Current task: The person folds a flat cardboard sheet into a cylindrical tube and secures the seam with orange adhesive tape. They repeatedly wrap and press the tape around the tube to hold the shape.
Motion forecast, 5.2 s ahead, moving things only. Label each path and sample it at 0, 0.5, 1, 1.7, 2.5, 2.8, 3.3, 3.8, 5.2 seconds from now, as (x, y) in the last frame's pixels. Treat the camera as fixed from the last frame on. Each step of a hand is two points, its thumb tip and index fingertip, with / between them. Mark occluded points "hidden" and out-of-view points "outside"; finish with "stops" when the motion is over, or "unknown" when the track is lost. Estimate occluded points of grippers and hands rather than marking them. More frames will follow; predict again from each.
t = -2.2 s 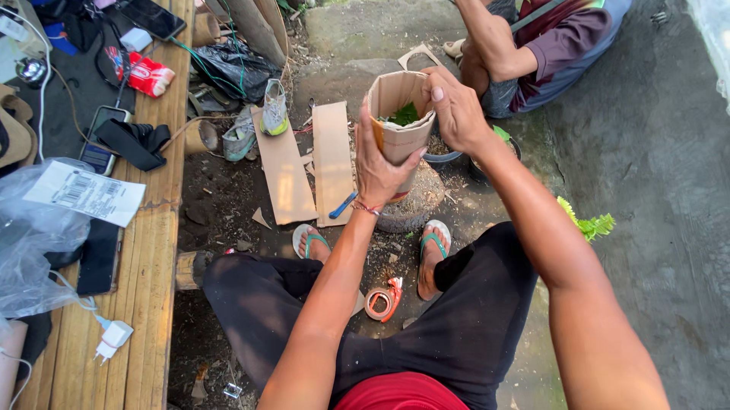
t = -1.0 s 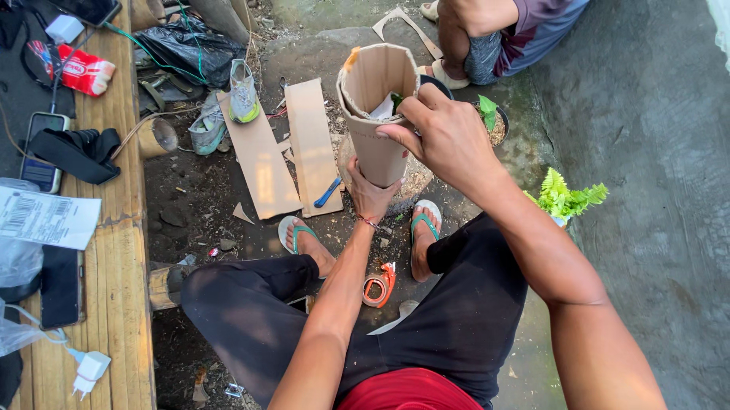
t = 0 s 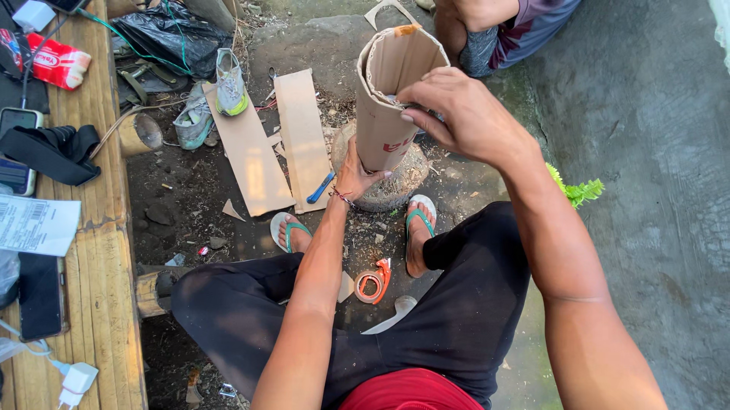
rolled cardboard tube with red print: (391, 108) (387, 106) (385, 105) (383, 108) (376, 100) (379, 103) (381, 104) (373, 103) (369, 115)
orange tape dispenser: (373, 282) (373, 282) (373, 282) (373, 282) (376, 281) (378, 278) (355, 226) (330, 165) (322, 141)
left hand: (394, 173)/(362, 122) (386, 171)/(354, 115) (369, 127)/(360, 80) (376, 127)/(364, 80) (387, 274)/(370, 274) (390, 263)/(371, 271) (358, 228)/(341, 229) (330, 198)/(317, 172) (276, 144)/(299, 137)
right hand: (406, 117)/(399, 95) (389, 108)/(388, 95) (389, 111)/(382, 91) (399, 106)/(402, 94) (392, 113)/(391, 99) (394, 116)/(392, 100) (390, 113)/(391, 98) (383, 109)/(380, 63) (366, 128)/(357, 95)

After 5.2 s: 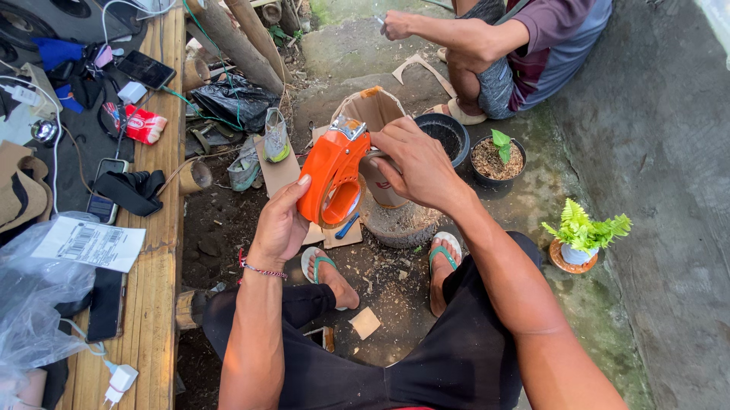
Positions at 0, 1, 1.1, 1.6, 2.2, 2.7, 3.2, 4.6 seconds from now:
rolled cardboard tube with red print: (380, 154) (388, 143) (390, 143) (386, 135) (381, 141) (395, 130) (407, 122) (419, 115)
orange tape dispenser: (334, 174) (340, 199) (346, 208) (365, 186) (378, 235) (376, 228) (383, 228) (374, 330)
left hand: (302, 180)/(323, 174) (315, 217)/(335, 213) (325, 222)/(340, 217) (357, 200)/(368, 194) (372, 234)/(377, 235) (376, 218)/(374, 228) (385, 219)/(375, 234) (427, 183)/(376, 153)
right hand: (377, 165)/(368, 137) (387, 143)/(386, 134) (390, 145)/(388, 134) (372, 142)/(397, 137) (372, 126)/(394, 125) (396, 93)/(413, 89) (406, 92)/(434, 78) (411, 81)/(439, 77)

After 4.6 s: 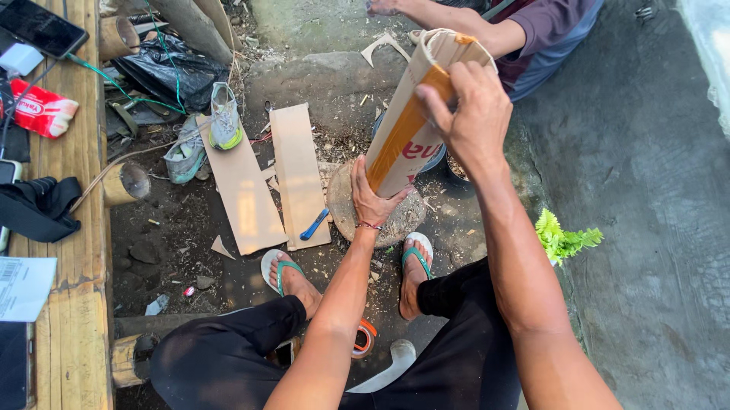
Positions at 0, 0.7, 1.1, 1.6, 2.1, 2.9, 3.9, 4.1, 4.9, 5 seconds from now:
rolled cardboard tube with red print: (416, 120) (384, 145) (377, 146) (364, 146) (365, 153) (370, 155) (363, 156) (364, 160) (376, 175) (376, 172)
left hand: (412, 188)/(359, 153) (390, 202)/(348, 160) (393, 194)/(340, 157) (389, 202)/(333, 157) (333, 189)/(292, 151) (371, 137)/(342, 106) (401, 199)/(324, 164) (401, 206)/(333, 176) (398, 225)/(353, 190) (397, 227)/(354, 190)
right hand: (422, 87)/(453, 87) (369, 165)/(393, 157) (367, 171)/(380, 146) (371, 154)/(397, 137) (366, 156)/(389, 142) (371, 146)/(398, 131) (376, 163)/(381, 147) (374, 165)/(380, 150) (379, 199)/(391, 181) (382, 199)/(392, 181)

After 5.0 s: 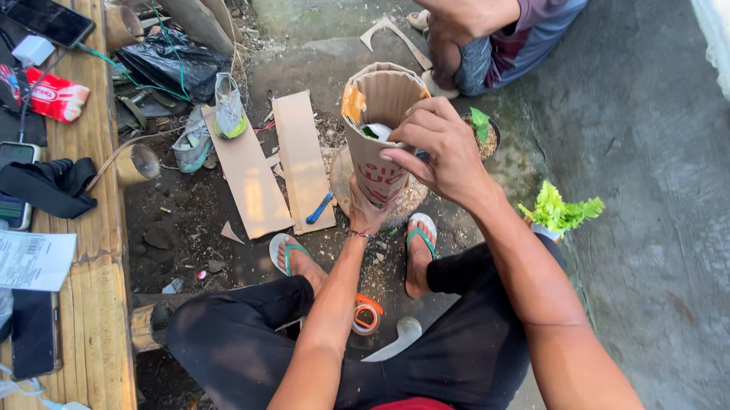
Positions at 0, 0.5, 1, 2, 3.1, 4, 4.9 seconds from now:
orange tape dispenser: (366, 314) (366, 314) (366, 314) (369, 316) (358, 299) (326, 294) (296, 336)
left hand: (402, 200)/(359, 166) (401, 202)/(364, 156) (397, 197)/(360, 158) (372, 295)/(366, 295) (383, 300)/(370, 304) (343, 323)/(346, 289) (321, 316)/(328, 283)
right hand: (385, 159)/(394, 141) (399, 148)/(400, 128) (385, 152)/(388, 131) (390, 148)/(386, 128) (389, 156)/(387, 127) (406, 202)/(394, 181) (437, 107)/(424, 119)

